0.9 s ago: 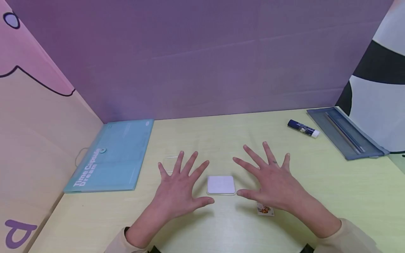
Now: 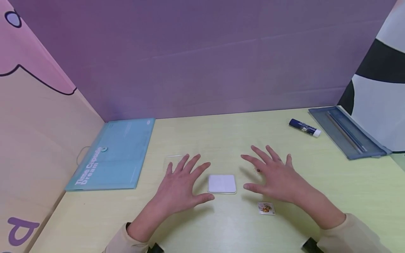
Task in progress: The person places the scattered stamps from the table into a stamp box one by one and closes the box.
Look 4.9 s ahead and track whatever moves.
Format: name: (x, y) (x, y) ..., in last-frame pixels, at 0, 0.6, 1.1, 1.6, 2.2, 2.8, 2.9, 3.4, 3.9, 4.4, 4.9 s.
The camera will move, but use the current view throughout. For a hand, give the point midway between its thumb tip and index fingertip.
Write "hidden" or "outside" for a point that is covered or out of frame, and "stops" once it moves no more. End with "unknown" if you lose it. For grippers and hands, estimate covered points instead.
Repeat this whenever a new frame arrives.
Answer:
right hand: (249, 168) (255, 169) (259, 170) (262, 169) stops

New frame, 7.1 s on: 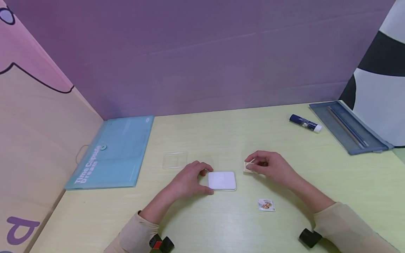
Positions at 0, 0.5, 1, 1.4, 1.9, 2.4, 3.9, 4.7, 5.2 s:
small square beige stamp: (249, 167) (243, 169) (241, 169) (239, 169) (234, 172) (231, 174) (229, 179) stops
right hand: (253, 164) (249, 166) (246, 166) (244, 166) (239, 168) (236, 170) (233, 175) (236, 171) (243, 173)

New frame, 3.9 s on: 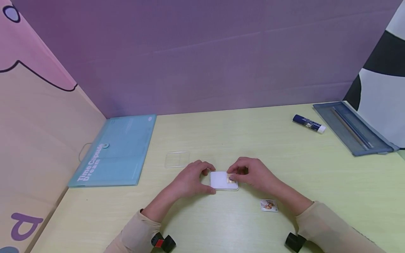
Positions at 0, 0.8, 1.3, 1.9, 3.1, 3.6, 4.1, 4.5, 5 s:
right hand: (236, 175) (239, 171) (245, 173) (253, 179) (269, 192) (274, 196) (275, 198) (273, 200) (273, 202)

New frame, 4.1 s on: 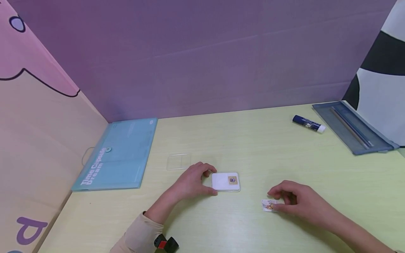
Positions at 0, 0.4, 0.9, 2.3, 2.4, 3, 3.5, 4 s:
white stamp with orange picture: (270, 206) (270, 206) (271, 206) (268, 208) (267, 207) (256, 201) (248, 193) (242, 187)
right hand: (276, 198) (274, 200) (274, 202) (272, 199) (271, 198) (260, 192) (254, 186) (249, 180)

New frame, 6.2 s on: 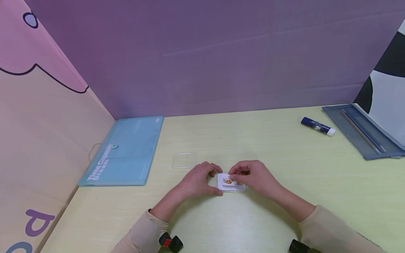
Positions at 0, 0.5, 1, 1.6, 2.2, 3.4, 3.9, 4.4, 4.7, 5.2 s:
left hand: (229, 181) (229, 181) (229, 181) (229, 181) (229, 181) (209, 163) (200, 158) (192, 155) (187, 154) (185, 155)
right hand: (237, 175) (234, 175) (234, 176) (235, 175) (236, 171) (227, 163) (222, 160) (215, 160) (211, 161) (207, 161)

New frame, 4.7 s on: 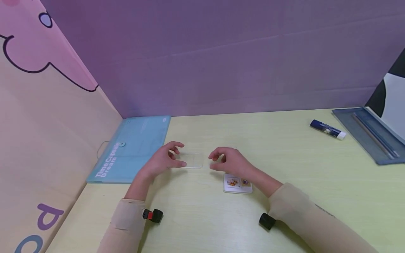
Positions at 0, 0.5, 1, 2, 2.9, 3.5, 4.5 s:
clear plastic box lid: (192, 161) (192, 161) (192, 161) (192, 161) (192, 163) (201, 163) (219, 166)
left hand: (194, 154) (192, 155) (191, 157) (191, 160) (193, 161) (200, 161) (215, 164)
right hand: (218, 162) (213, 161) (210, 159) (209, 160) (211, 160) (218, 161) (237, 166)

